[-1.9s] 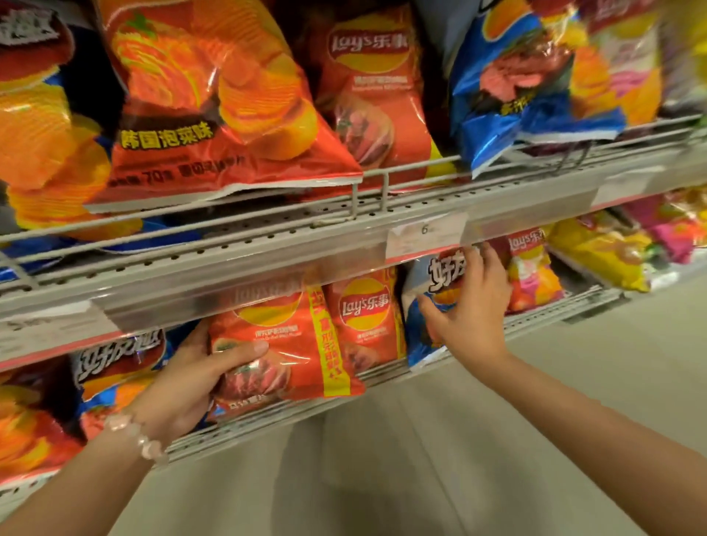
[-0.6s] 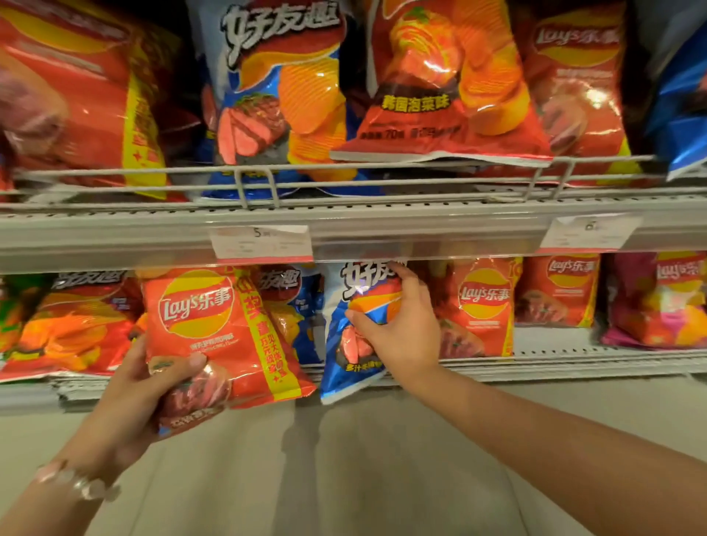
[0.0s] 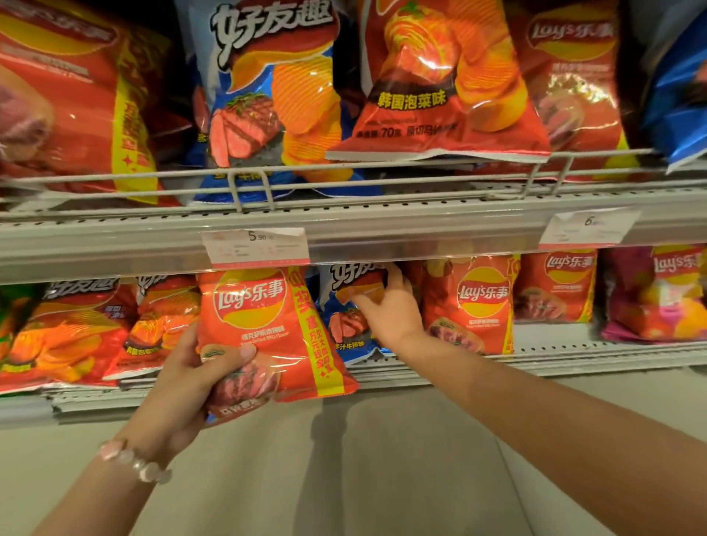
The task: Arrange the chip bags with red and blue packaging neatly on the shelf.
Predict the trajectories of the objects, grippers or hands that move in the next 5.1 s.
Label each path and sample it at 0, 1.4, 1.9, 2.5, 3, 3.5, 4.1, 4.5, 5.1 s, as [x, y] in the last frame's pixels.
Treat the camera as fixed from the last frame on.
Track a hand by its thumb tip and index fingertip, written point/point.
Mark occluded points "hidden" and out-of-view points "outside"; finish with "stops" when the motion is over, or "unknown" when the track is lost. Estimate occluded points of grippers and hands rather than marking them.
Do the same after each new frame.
red Lay's chip bag: [265, 337] [574, 294] [568, 302] [573, 306] stops
blue steak-flavor chip bag: [351, 309] [362, 338] stops
blue steak-flavor chip bag: [679, 94] [679, 94] [679, 94] [679, 94] [657, 118] [613, 150] [598, 155] [601, 154] [587, 129]
red-orange kimchi-flavor chip bag: [442, 77] [442, 77] [442, 77] [442, 77] [442, 77] [442, 77] [442, 77] [444, 74] [438, 47]
left hand: [249, 354]/[240, 317] [528, 255]/[610, 145] [505, 237]/[597, 136] [494, 245]/[567, 146] [616, 192]/[632, 94] [553, 192]/[594, 76] [610, 121]/[590, 18] [509, 76]/outside [474, 17]/outside
right hand: [348, 288]/[381, 260] [593, 299]/[610, 269] [582, 325]/[591, 291] [692, 249]/[702, 209] outside outside outside outside outside

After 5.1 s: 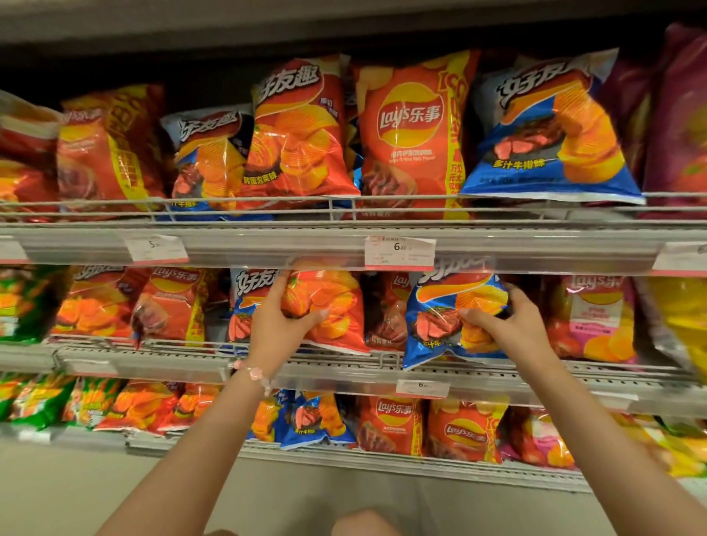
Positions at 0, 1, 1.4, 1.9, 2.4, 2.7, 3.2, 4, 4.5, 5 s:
blue steak-flavor chip bag: [455, 315] [343, 300] [355, 311] stops
red-orange kimchi-flavor chip bag: [324, 309] [266, 317] [268, 323] [246, 315] [195, 317] [173, 306] [191, 300] [174, 303] stops
red Lay's chip bag: [171, 306] [171, 306] [171, 306] [180, 299] [133, 299] [79, 310] [108, 318] [285, 315] [441, 315] [488, 315]
left hand: [327, 312]/[292, 264] [267, 335]/[231, 289] [253, 344]/[224, 297] [195, 320]/[139, 283] [145, 308]/[99, 271] [79, 337]/[40, 292] [112, 352]/[64, 308] [283, 363]/[253, 287] [398, 308]/[371, 255] [393, 275]/[434, 196]
right hand: [459, 311]/[481, 292] [305, 310]/[345, 276] [275, 330]/[307, 286] [257, 324]/[285, 283] [208, 337]/[231, 289] [180, 305]/[215, 271] [186, 312]/[212, 284] [271, 318]/[322, 276] [443, 313]/[472, 275] [501, 309]/[511, 288]

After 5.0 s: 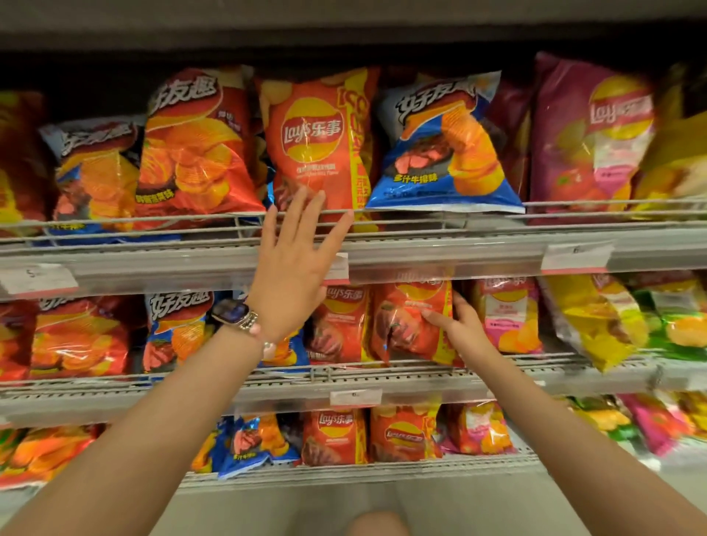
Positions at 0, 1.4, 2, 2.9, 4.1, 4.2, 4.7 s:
red Lay's chip bag: [412, 320] [397, 316] stops
blue steak-flavor chip bag: [442, 144] [442, 144] [428, 144] [442, 101] [193, 121] [199, 137] [198, 148]
red-orange kimchi-flavor chip bag: [197, 149] [197, 149] [197, 149] [200, 145] [16, 119] [8, 121] outside
left hand: [311, 291]/[343, 211] [314, 281]/[325, 213] [323, 261]/[332, 199] [229, 187]/[156, 113] [66, 175]/outside [57, 180]/outside [52, 199]/outside
right hand: [422, 314]/[432, 292] [428, 273]/[431, 233] [403, 159]/[466, 88] [425, 112]/[492, 62] [173, 159]/[232, 72] [169, 179]/[230, 95] [190, 141]/[232, 98]

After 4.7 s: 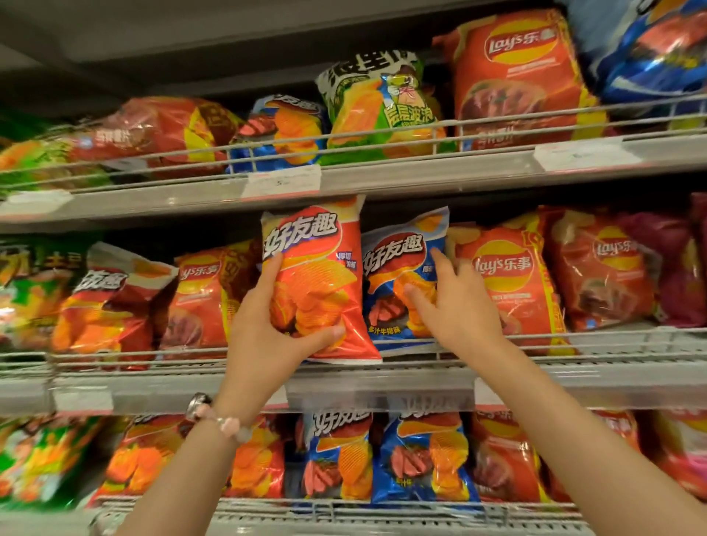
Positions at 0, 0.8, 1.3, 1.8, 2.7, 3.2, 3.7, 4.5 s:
red-orange kimchi-flavor chip bag: [315, 282] [336, 287] [340, 287] [332, 287] [225, 291] [225, 297] [225, 303] [225, 303]
red Lay's chip bag: [208, 304] [221, 293] [222, 292] [202, 272] [133, 306] [235, 306] [412, 284] [624, 254]
left hand: [344, 336]/[280, 251] [237, 306]/[170, 271] [237, 310]/[177, 289] [205, 283]/[150, 260] [127, 348]/[45, 316] [238, 354]/[171, 304] [440, 351]/[365, 273] [504, 373]/[494, 278]
right hand: [409, 279]/[434, 243] [345, 281]/[381, 236] [349, 280]/[385, 235] [340, 280]/[378, 237] [212, 305]/[248, 269] [257, 258]/[268, 260] [397, 274]/[443, 244] [640, 232]/[632, 223]

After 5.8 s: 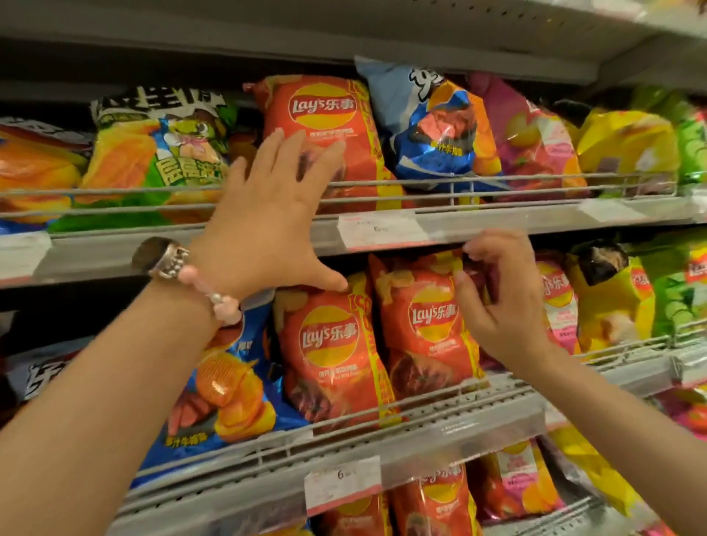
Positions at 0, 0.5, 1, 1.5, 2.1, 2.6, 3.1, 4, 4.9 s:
blue steak-flavor chip bag: [436, 130] [424, 129] [432, 155] [429, 109] [363, 84] [294, 71] [155, 128] [160, 149] [160, 149]
green and white chip bag with cartoon turtle: [155, 155] [155, 155] [155, 155] [155, 155] [169, 172] [94, 139] outside outside [21, 192]
left hand: [347, 284]/[339, 136] [377, 242]/[366, 112] [377, 162]/[311, 102] [329, 120]/[277, 87] [204, 145]/[90, 161] [93, 83]/[35, 84] outside outside outside
right hand: [457, 265]/[465, 248] [412, 129]/[441, 90] [432, 141]/[445, 144] [426, 82]/[448, 88] [351, 74]/[389, 63] [276, 55]/[325, 56] [139, 107]/[195, 112] outside outside/[21, 70]

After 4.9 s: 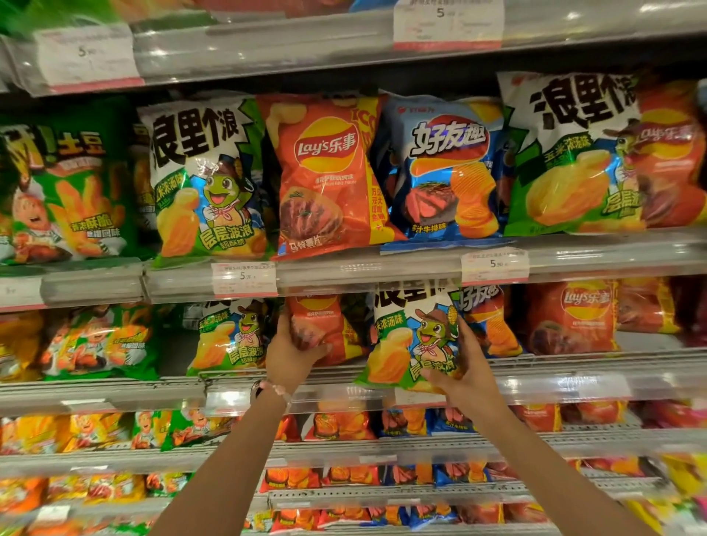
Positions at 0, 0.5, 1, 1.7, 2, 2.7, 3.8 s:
green and white chip bag with cartoon turtle: [414, 337] [375, 329] [325, 326] [344, 333] [302, 329] stops
red Lay's chip bag: [320, 328] [270, 344] [237, 367] [298, 361] [357, 358] [509, 342] [667, 308]
left hand: [332, 345]/[291, 307] [282, 373]/[235, 325] [248, 412]/[195, 359] [307, 408]/[257, 350] [371, 414]/[324, 342] [541, 419]/[478, 316] [587, 272]/[655, 228]
right hand: [420, 373]/[446, 317] [380, 354]/[403, 300] [330, 347]/[353, 300] [352, 323]/[361, 314] [347, 372]/[381, 323] [513, 360]/[553, 310] [697, 303]/outside

